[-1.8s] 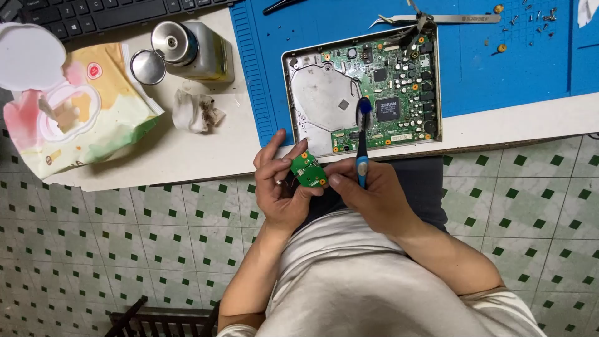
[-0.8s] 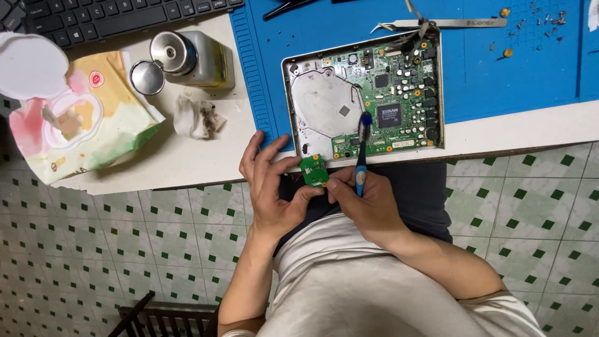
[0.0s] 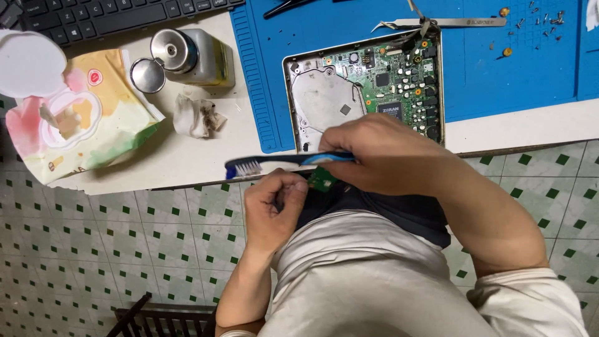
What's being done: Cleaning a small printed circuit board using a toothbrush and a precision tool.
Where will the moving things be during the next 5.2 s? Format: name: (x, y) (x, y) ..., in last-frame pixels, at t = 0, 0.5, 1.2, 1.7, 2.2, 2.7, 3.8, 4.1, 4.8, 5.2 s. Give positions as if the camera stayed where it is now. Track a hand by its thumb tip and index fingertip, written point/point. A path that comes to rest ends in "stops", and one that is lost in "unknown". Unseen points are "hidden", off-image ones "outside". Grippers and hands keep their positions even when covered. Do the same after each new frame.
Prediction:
small green circuit board: (321, 180) (290, 160) (315, 155) (322, 160) (321, 144) (310, 144) (308, 142) (323, 138) (312, 140) (309, 142)
blue and white toothbrush: (290, 163) (352, 87) (503, 94) stops
left hand: (305, 184)/(307, 188) (281, 176)/(285, 180) (307, 172)/(311, 178) (313, 176)/(317, 182) (310, 181)/(317, 183) (305, 178)/(304, 161) (307, 172)/(303, 149) (299, 174)/(291, 154) (291, 170)/(292, 161) (288, 173)/(293, 164)
right hand: (332, 162)/(336, 172) (364, 119)/(367, 104) (515, 106)/(519, 74) (333, 178)/(335, 141) (331, 157)/(326, 127) (319, 157)/(323, 131) (316, 149)/(316, 126) (331, 160)/(327, 119) (318, 147)/(325, 126) (316, 149)/(326, 128)

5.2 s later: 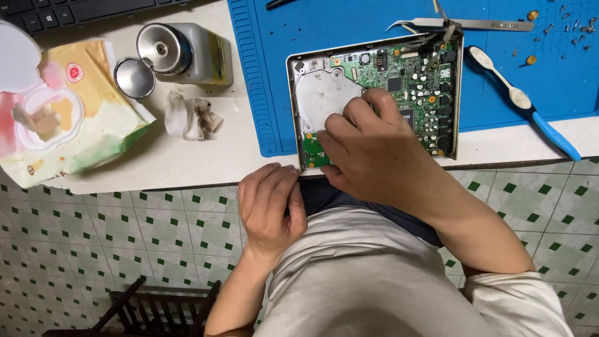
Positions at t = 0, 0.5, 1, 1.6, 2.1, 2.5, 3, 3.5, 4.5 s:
small green circuit board: (315, 151) (313, 152) (315, 154) (323, 154) (324, 153) (324, 154) (319, 153) (329, 152) (352, 147)
left hand: (293, 185)/(298, 175) (293, 194)/(310, 171) (297, 192)/(311, 171) (302, 189)/(312, 168) (303, 190)/(313, 168) (306, 195)/(313, 172) (307, 193)/(313, 168) (308, 194)/(316, 172) (306, 166)/(307, 162)
right hand: (322, 158)/(334, 138) (325, 155)/(332, 137) (320, 162)/(333, 137) (328, 166)/(337, 135) (328, 168)/(337, 137) (327, 169)/(336, 135) (321, 169)/(334, 138) (331, 166)/(341, 134) (352, 164)/(362, 127)

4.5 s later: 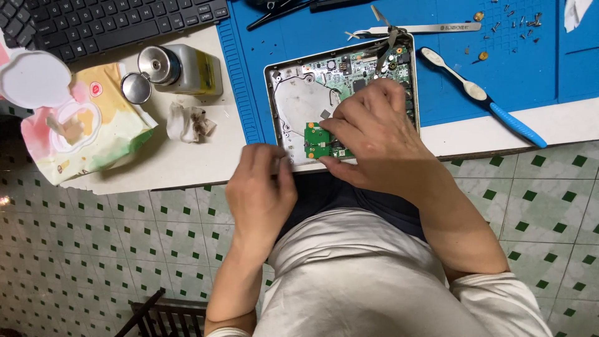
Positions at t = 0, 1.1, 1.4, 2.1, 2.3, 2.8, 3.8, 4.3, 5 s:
small green circuit board: (318, 140) (291, 149) stops
left hand: (282, 160)/(282, 156) (277, 183)/(284, 158) (281, 177)/(285, 150) (279, 175)/(286, 148) (280, 177)/(285, 149) (281, 176)/(285, 147) (258, 182)/(267, 162) (269, 191)/(279, 171) (266, 190)/(283, 178)
right hand: (320, 156)/(325, 122) (299, 164)/(299, 134) (296, 162)/(295, 138) (295, 163)/(294, 134) (295, 160)/(294, 133) (297, 156)/(293, 134) (299, 159)/(296, 135) (300, 160)/(296, 149) (296, 152)/(292, 145)

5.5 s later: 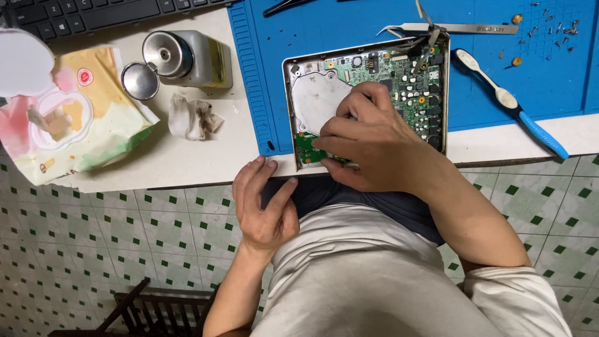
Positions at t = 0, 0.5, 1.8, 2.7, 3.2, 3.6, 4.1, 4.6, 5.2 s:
small green circuit board: (309, 149) (308, 149) (310, 144) (316, 139) (306, 139) stops
left hand: (277, 194)/(295, 181) (290, 185)/(304, 162) (307, 176)/(314, 161) (294, 188)/(308, 175) (299, 173)/(311, 151) (298, 169)/(312, 151) (296, 166)/(312, 152) (299, 171)/(312, 153) (299, 173)/(314, 153)
right hand: (320, 155)/(315, 146) (320, 160)/(322, 148) (318, 151)/(326, 146) (324, 147)/(329, 140) (318, 144)/(325, 141) (317, 143)/(326, 141) (317, 145)/(324, 141) stops

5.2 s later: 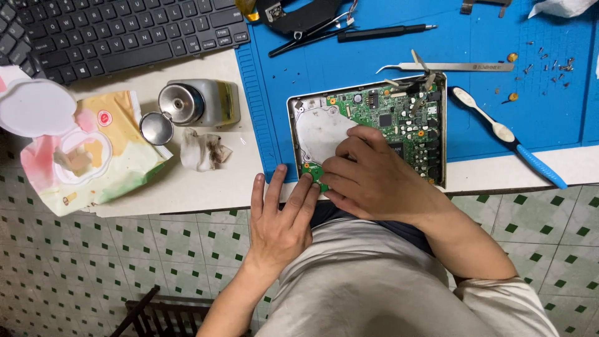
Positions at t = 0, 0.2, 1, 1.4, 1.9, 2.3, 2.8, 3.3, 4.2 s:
black precision screwdriver: (386, 32) (386, 32) (386, 32) (381, 34) outside (419, 40) (326, 7) (318, 16) (314, 20)
right hand: (323, 184)/(329, 179) (324, 186)/(330, 178) (430, 105)/(423, 112) (395, 37)/(393, 20) (417, 5)/outside (396, 60)/(425, 28) (321, 25)/outside (315, 23)/outside (311, 26)/outside

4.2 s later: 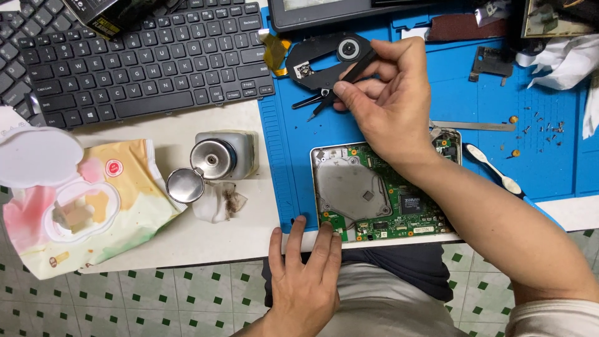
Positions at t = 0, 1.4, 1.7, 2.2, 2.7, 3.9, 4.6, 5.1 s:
black precision screwdriver: (344, 83) (364, 205) (360, 207) (358, 214) (355, 219) (348, 225) (344, 228) (340, 232)
left hand: (327, 261)/(337, 237) (321, 272)/(335, 236) stops
right hand: (339, 87)/(373, 54) (362, 208)/(396, 190) (358, 210)/(391, 193) (355, 218)/(386, 204) (348, 221)/(376, 215) (342, 223)/(365, 224) (339, 227)/(357, 228) (343, 232)/(354, 232)

